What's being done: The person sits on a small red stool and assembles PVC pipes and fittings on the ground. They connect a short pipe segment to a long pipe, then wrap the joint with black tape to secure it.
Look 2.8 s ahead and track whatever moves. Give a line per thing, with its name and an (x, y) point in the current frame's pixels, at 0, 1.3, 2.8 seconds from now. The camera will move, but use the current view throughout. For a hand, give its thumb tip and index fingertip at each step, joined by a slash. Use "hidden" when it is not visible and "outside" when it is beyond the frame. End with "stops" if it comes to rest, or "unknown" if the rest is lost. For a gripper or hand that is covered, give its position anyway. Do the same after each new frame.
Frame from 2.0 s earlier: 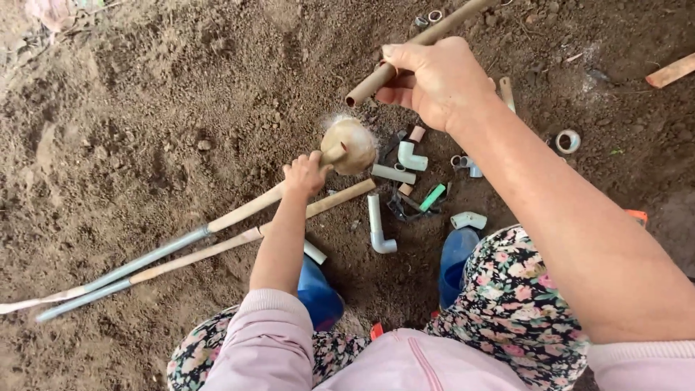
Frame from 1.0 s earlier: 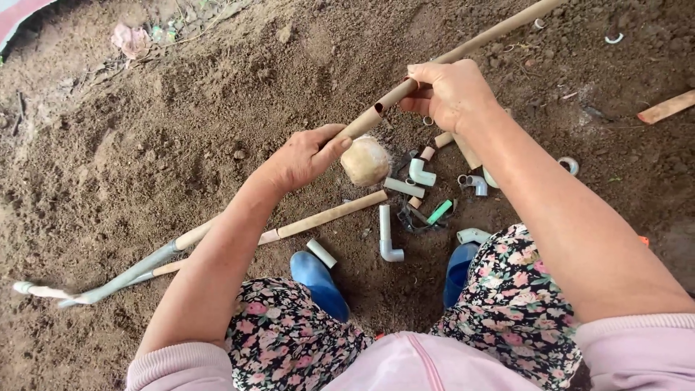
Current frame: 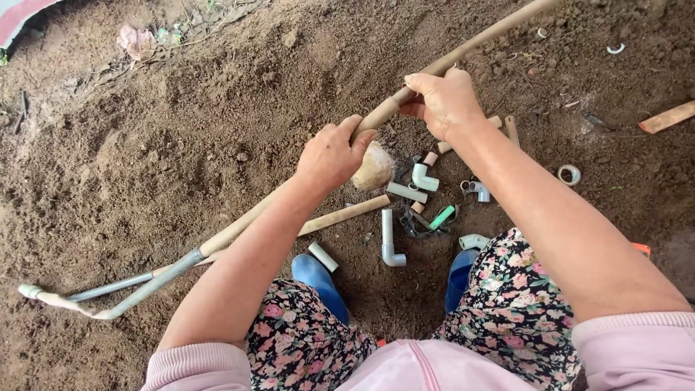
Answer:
long tan pipe with blue-grey section and white tail: (217, 241) (230, 237) (201, 273)
left hand: (375, 132)/(363, 135) (381, 130)/(366, 121) (374, 149)/(370, 136)

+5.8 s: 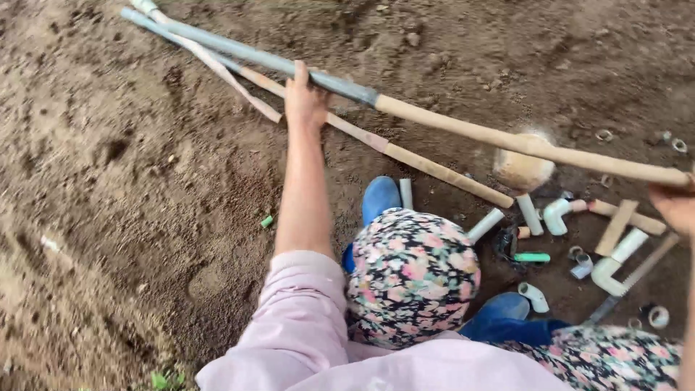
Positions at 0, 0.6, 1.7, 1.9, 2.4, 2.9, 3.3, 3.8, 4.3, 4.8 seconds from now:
long tan pipe with blue-grey section and white tail: (402, 110) (387, 115) (425, 149) (425, 149) (410, 128) (413, 112) (412, 115) (403, 114) (410, 113) (411, 113)
tan pipe with grey end: (686, 180) outside outside outside outside outside outside outside (694, 188) (686, 186)
left hand: (300, 61)/(308, 67) (324, 81)/(331, 86) (470, 120)/(468, 105) (481, 148)/(476, 132) (458, 164)/(459, 148) (459, 154)/(464, 136) (456, 153)/(461, 137) (445, 158)/(452, 135) (451, 156)/(460, 140) (452, 156)/(460, 138)
right hand: (684, 162)/(677, 163) (588, 157)/(588, 165) outside (621, 181)/(633, 177) (578, 188)/(582, 172) (574, 181)/(589, 172) (569, 184)/(584, 169) (556, 189)/(571, 165) (598, 192)/(599, 174) (593, 196)/(599, 172)

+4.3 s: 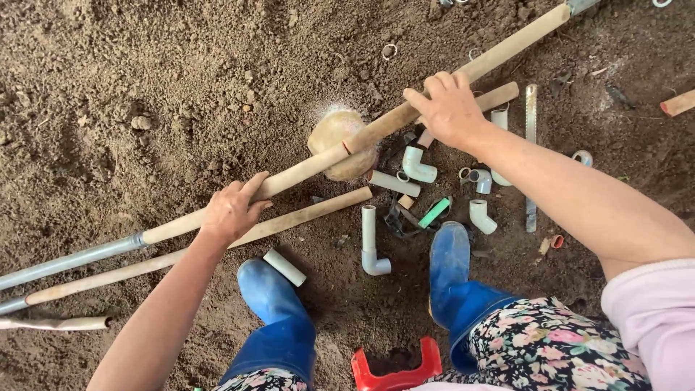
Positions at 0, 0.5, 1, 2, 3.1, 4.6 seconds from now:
tan pipe with grey end: (472, 71) (463, 75) (467, 72) (468, 83) (429, 95) (429, 95)
left hand: (270, 202)/(267, 176) (270, 202)/(265, 174) (267, 203)/(263, 176) (272, 209)/(268, 174) (322, 210)/(319, 195) (343, 201)/(351, 197)
right hand: (420, 114)/(407, 97) (420, 122)/(404, 96) (420, 113)/(412, 104) (422, 127)/(412, 101) (391, 221)/(390, 214) (353, 141)/(352, 140)

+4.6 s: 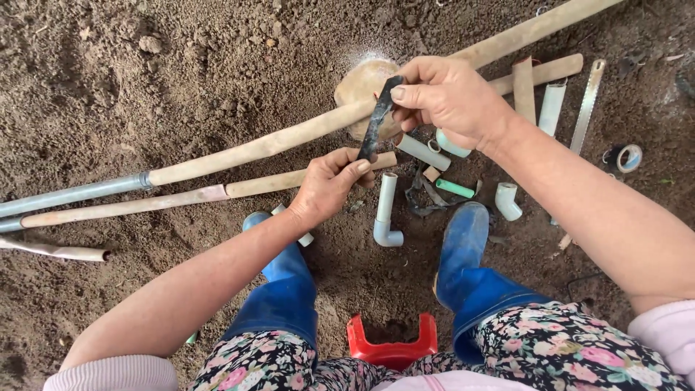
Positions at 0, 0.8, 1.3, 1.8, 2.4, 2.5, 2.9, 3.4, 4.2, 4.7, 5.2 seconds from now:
black tape strip: (379, 114) (407, 224) (394, 204) (378, 180) (375, 167) (379, 165) (372, 160) (372, 163) (375, 156) (366, 155) (369, 138)
left hand: (367, 164)/(376, 160) (366, 257)/(363, 232) (360, 230)/(355, 209) (376, 182)/(372, 155) (370, 179)/(369, 170) (375, 177)/(375, 169) (369, 157)/(371, 156) (368, 158)/(370, 165) (357, 152)/(362, 143) (352, 144)/(354, 139) (361, 137)/(366, 143)
right hand: (391, 96)/(390, 95) (438, 199)/(436, 199) (414, 190)/(408, 192) (378, 166)/(378, 160) (381, 154)/(384, 150) (380, 153)/(383, 150) (383, 148)/(378, 134) (372, 156)/(369, 146) (379, 131)/(380, 158) (373, 164)/(372, 160) (377, 148)/(375, 141)

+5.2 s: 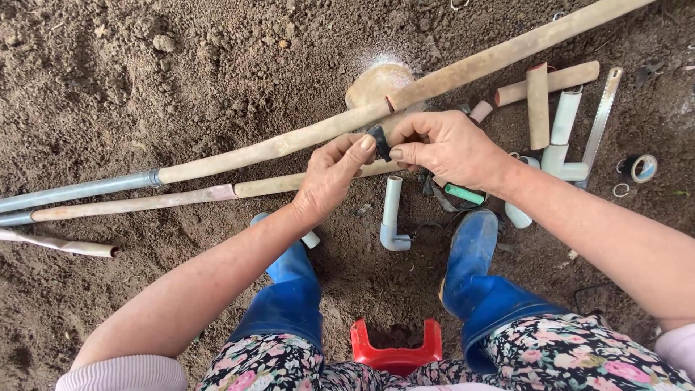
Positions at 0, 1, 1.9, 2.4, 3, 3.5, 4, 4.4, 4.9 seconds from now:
black tape strip: (379, 141) (355, 133) (372, 137) (379, 146) (377, 150) (382, 160) (387, 131) (384, 143) (392, 147)
left hand: (370, 140)/(375, 147) (370, 139)/(369, 152) (377, 149)/(376, 154) (373, 156)/(373, 159) (371, 158)/(371, 160) (369, 164)/(371, 166) (374, 140)/(369, 110) (379, 152)/(375, 151) (382, 151)/(381, 146)
right hand: (387, 152)/(385, 145) (386, 145)/(380, 141) (388, 145)/(387, 149) (395, 140)/(394, 146) (386, 151)/(382, 145) (395, 139)/(388, 147) (399, 113)/(390, 112) (396, 113)/(393, 111) (385, 124)/(380, 123)

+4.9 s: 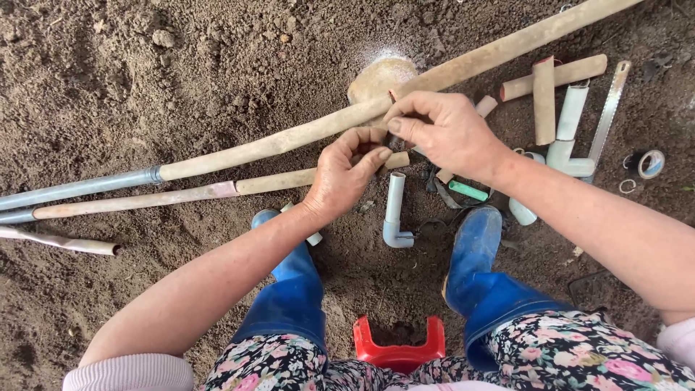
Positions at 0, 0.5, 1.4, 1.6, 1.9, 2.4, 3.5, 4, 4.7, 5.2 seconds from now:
long tan pipe with blue-grey section and white tail: (185, 168) (185, 168) (185, 168) (185, 168) (185, 168) (156, 150) (72, 133) (110, 137) stops
tan pipe with grey end: (517, 42) (517, 42) (517, 42) (517, 42) (516, 43) (533, 43) (498, 76) (498, 65) (496, 56) (494, 59)
black tape strip: (395, 143) (397, 137) (383, 172) (367, 176) (339, 156) (271, 135) (231, 117) (255, 131) (308, 138) hidden
left hand: (385, 147)/(384, 142) (389, 163)/(386, 161) (390, 168)/(387, 156) (374, 163)/(372, 163) (337, 149)/(333, 156) (249, 118)/(244, 130) (229, 111)/(226, 120) (251, 124)/(248, 134) (313, 142)/(303, 130) (293, 137)/(297, 106)
right hand: (388, 120)/(383, 119) (401, 105)/(397, 109) (380, 167)/(385, 160) (393, 124)/(389, 126) (412, 98)/(409, 66) (401, 95)/(426, 71) (370, 122)/(369, 94) (391, 116)/(386, 92) (377, 120)/(367, 92) (391, 118)/(378, 87)

